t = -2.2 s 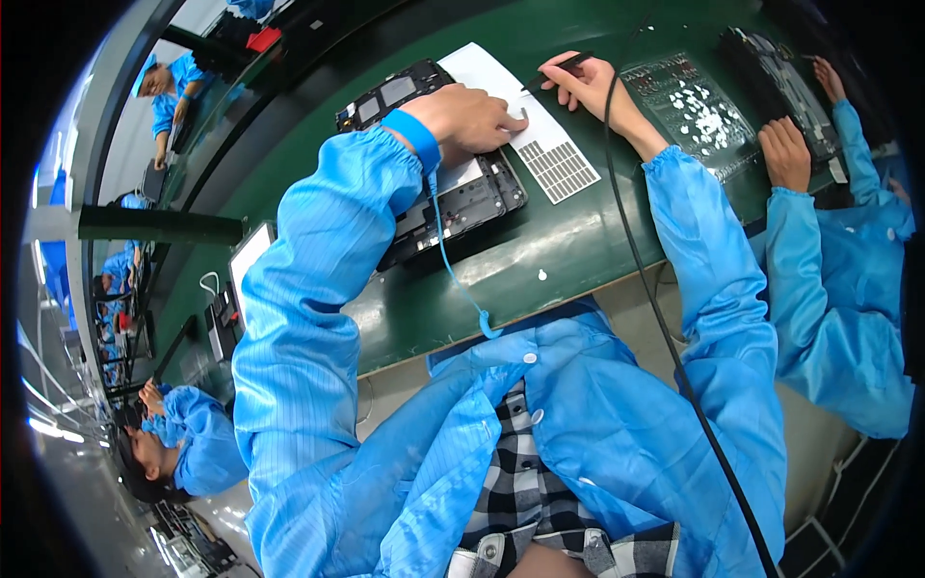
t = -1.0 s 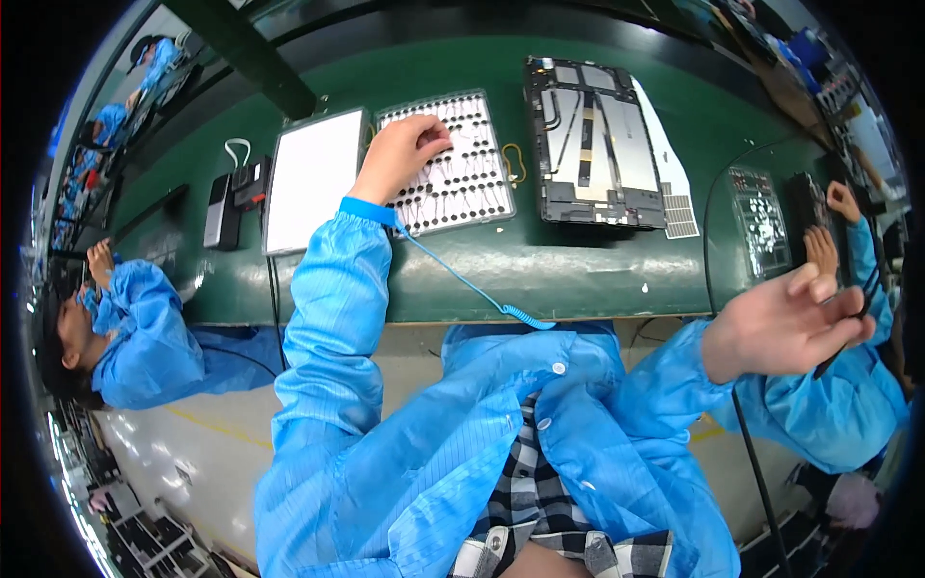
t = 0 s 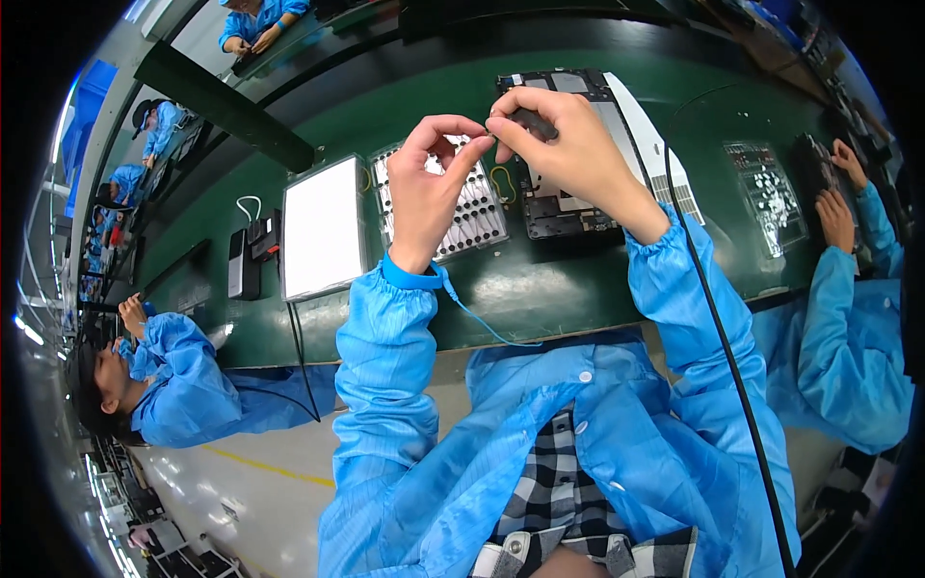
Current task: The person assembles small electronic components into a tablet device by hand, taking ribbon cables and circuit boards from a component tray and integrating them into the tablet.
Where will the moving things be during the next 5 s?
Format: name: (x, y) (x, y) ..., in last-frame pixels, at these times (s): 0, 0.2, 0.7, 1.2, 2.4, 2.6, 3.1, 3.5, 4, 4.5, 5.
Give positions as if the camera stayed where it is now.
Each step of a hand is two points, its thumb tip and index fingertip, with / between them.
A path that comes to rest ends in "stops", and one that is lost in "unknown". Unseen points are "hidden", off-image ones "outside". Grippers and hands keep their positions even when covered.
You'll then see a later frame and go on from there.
black tweezers: (532, 123) (538, 125) (554, 129) (641, 58) (614, 80) (610, 80) (609, 82) (658, 136) (654, 59) (718, 131) (683, 140)
open tablet assembly: (567, 152) (567, 152) (567, 152) (567, 152) (567, 152) (567, 152) (567, 152) (571, 152) (481, 67) (408, 69) (364, 84)
small round black component with wires: (490, 134) (497, 138) (487, 162) (569, 92) (591, 97) (589, 99) (587, 98) hidden hidden hidden hidden
left hand: (485, 142)/(474, 132) (488, 144)/(482, 135) (474, 158)/(476, 147) (558, 96)/(546, 82) (591, 101)/(577, 99) (592, 106)/(579, 102) (588, 97)/(576, 93) (531, 123)/(505, 84) (428, 85)/(415, 69) (376, 74)/(367, 58) (649, 178)/(649, 174)
right hand: (495, 126)/(495, 124) (499, 129)/(499, 128) (530, 126)/(532, 128) (612, 56)/(609, 61) (593, 94)/(593, 75) (589, 98)/(591, 74) (589, 98)/(591, 77) (625, 142)/(643, 120) (631, 62)/(631, 53) (708, 119)/(693, 113) (677, 135)/(669, 135)

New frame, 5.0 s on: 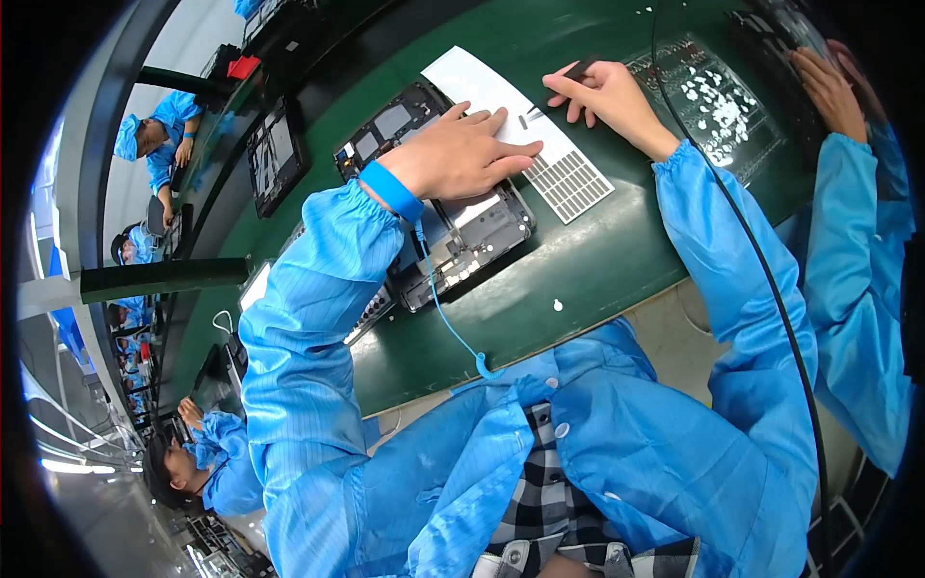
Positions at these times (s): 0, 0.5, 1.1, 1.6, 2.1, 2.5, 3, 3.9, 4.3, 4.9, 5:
black tweezers: (564, 82) (561, 85) (388, 69) (382, 91) (416, 46) (591, 106) (584, 113) (432, 65) (438, 47) (343, 143) (353, 151)
left hand: (524, 160)/(537, 145) (527, 157)/(543, 141) (329, 149)/(327, 133) (355, 164)/(348, 145) (362, 167)/(371, 146) (540, 183)/(553, 162) (555, 191)/(567, 174) (387, 126)/(394, 109) (401, 133)/(409, 118) (331, 253)/(328, 237) (333, 249)/(331, 238)
right hand: (550, 82)/(549, 84) (545, 84)/(549, 86) (373, 74)/(387, 74) (362, 97)/(382, 92) (393, 59)/(401, 56) (584, 97)/(578, 99) (572, 111)/(570, 112) (416, 61)/(429, 68) (421, 53)/(423, 52) (326, 158)/(316, 155) (331, 165)/(321, 162)

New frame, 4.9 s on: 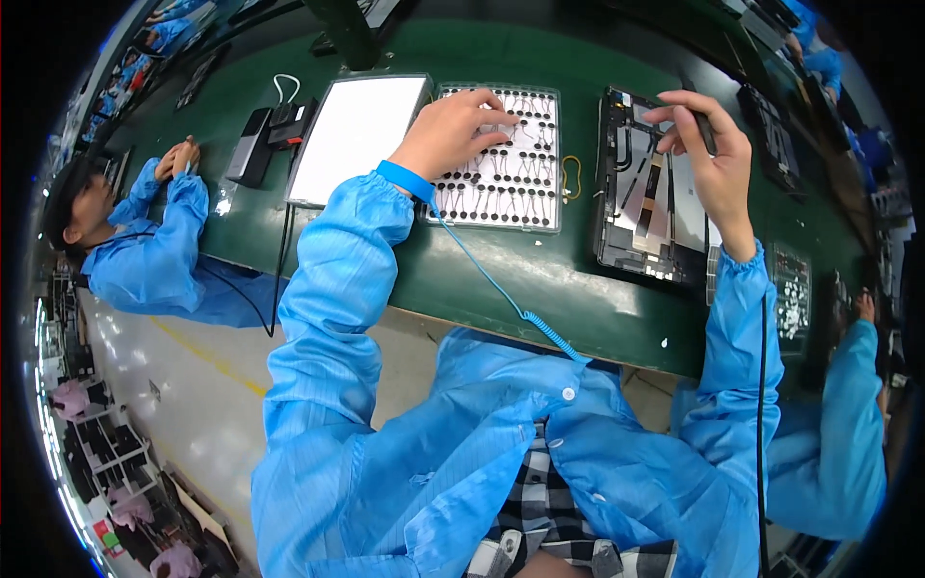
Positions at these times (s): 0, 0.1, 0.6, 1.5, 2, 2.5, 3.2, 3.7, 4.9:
black tweezers: (701, 127) (704, 141) (694, 177) (672, 169) (699, 145) (706, 138) (699, 144) (716, 196) (719, 150)
white sheet of gray adhesive strips: (714, 238) (714, 238) (714, 238) (714, 238) (714, 238) (714, 238) (714, 238) (727, 208) (727, 256)
small round black component with wires: hidden hidden (519, 131) (598, 132) (675, 121) (674, 127) (668, 117) (484, 139) (696, 148)
left hand: (503, 137)/(514, 122) (507, 135)/(513, 127) (510, 130)/(509, 126) (595, 124)/(588, 119) (674, 111)/(671, 100) (658, 122)/(671, 114) (648, 114)/(664, 111) (479, 137)/(467, 135) (687, 144)/(694, 138)
right hand: (679, 114)/(663, 97) (679, 122)/(664, 106) (669, 158)/(657, 144) (645, 167)/(656, 145) (680, 129)/(683, 122) (690, 130)/(677, 131) (681, 129)/(669, 125) (717, 204)/(720, 190) (708, 150)/(705, 152)

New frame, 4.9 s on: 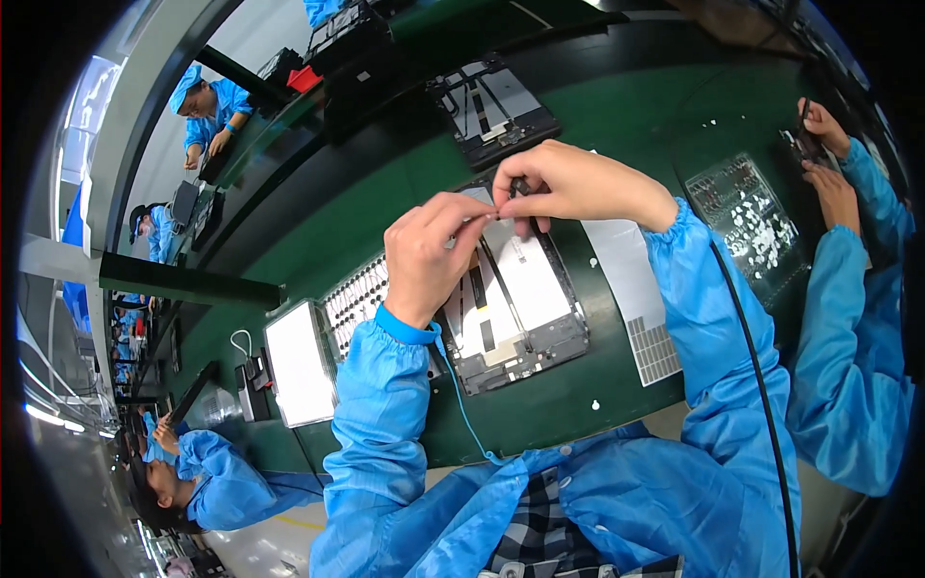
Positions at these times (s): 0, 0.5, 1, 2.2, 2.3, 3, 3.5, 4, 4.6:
black tweezers: (522, 188) (513, 157) (535, 155) (534, 176) (534, 176) (583, 202) (561, 101) (523, 74) (681, 211)
open tablet assembly: (506, 289) (506, 289) (506, 289) (506, 289) (506, 289) (511, 273) (488, 144) (482, 102) (410, 140)
small round black component with wires: (496, 214) (472, 187) (505, 205) (510, 200) (508, 199) hidden hidden hidden hidden
left hand: (486, 219)/(484, 209) (463, 193)/(456, 192) (499, 212)/(485, 212) (505, 208)/(495, 204) (503, 206)/(492, 203) (446, 232)/(423, 196) (436, 306)/(400, 257) (467, 311)/(475, 284) (628, 348)/(648, 320)
right hand: (506, 205)/(512, 203) (477, 184)/(487, 168) (505, 178)/(517, 156) (509, 200)/(517, 173) (509, 200)/(517, 173) (546, 228)/(565, 196) (534, 114)/(548, 96) (501, 91)/(507, 76) (671, 205)/(658, 201)

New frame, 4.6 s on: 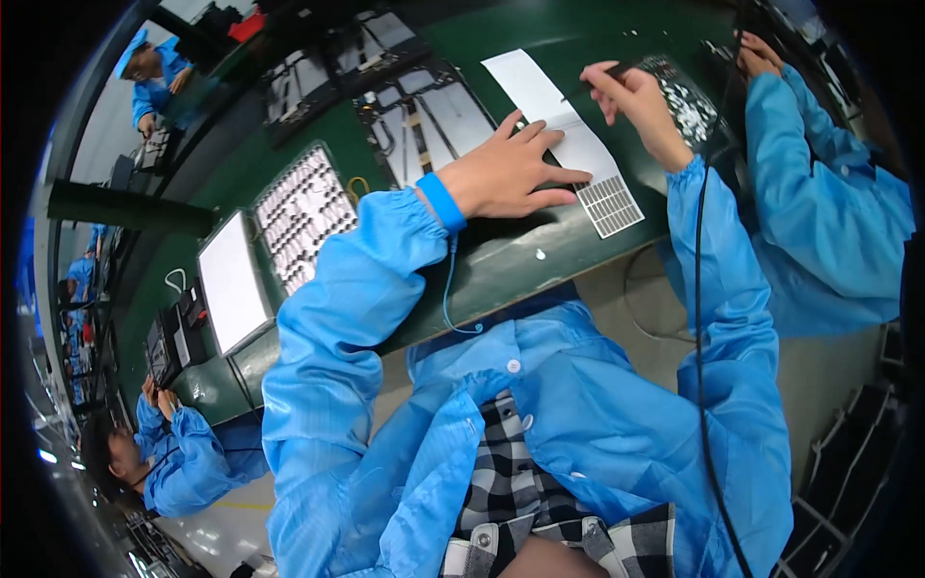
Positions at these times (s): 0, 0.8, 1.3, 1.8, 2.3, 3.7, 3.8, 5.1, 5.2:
black tweezers: (603, 78) (593, 119) (607, 80) (417, 80) (410, 97) (591, 88) (582, 79) (444, 33) (393, 42)
left hand: (567, 195)/(584, 173) (545, 187)/(566, 168) (538, 171)/(560, 147) (383, 141)/(383, 116) (370, 162)/(366, 144) (532, 162)/(546, 143) (526, 156)/(538, 136) (411, 141)/(415, 120) (351, 164)/(350, 145)
right hand: (592, 70)/(581, 74) (587, 118)/(582, 115) (598, 69)/(588, 75) (399, 78)/(411, 86) (391, 102)/(402, 103) (580, 81)/(573, 86) (570, 72)/(563, 78) (421, 35)/(413, 36) (365, 60)/(356, 63)

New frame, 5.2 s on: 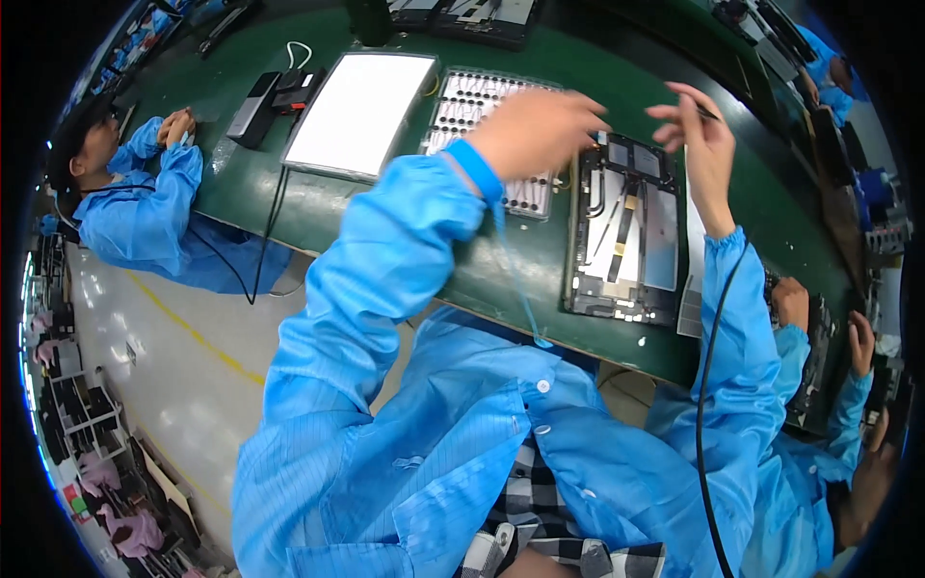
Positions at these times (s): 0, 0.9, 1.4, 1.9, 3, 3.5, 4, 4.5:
black tweezers: (702, 111) (542, 93) (542, 77) (553, 68) (555, 75) (673, 85) (716, 172) (701, 178)
small round black component with wires: hidden hidden (500, 86) (505, 88) (499, 90) (616, 77) (687, 158) (663, 176)
left hand: (580, 139)/(592, 125) (472, 86)/(477, 84) (481, 86)/(486, 83) (497, 92)/(493, 89) (488, 104)/(484, 98) (613, 86)/(608, 76) (687, 156)/(683, 149) (656, 178)/(650, 170)
right hand: (676, 97)/(661, 86) (524, 102)/(514, 83) (509, 94)/(513, 78) (511, 79)/(526, 62) (517, 76)/(527, 63) (632, 85)/(644, 67) (698, 166)/(699, 154) (668, 174)/(685, 165)

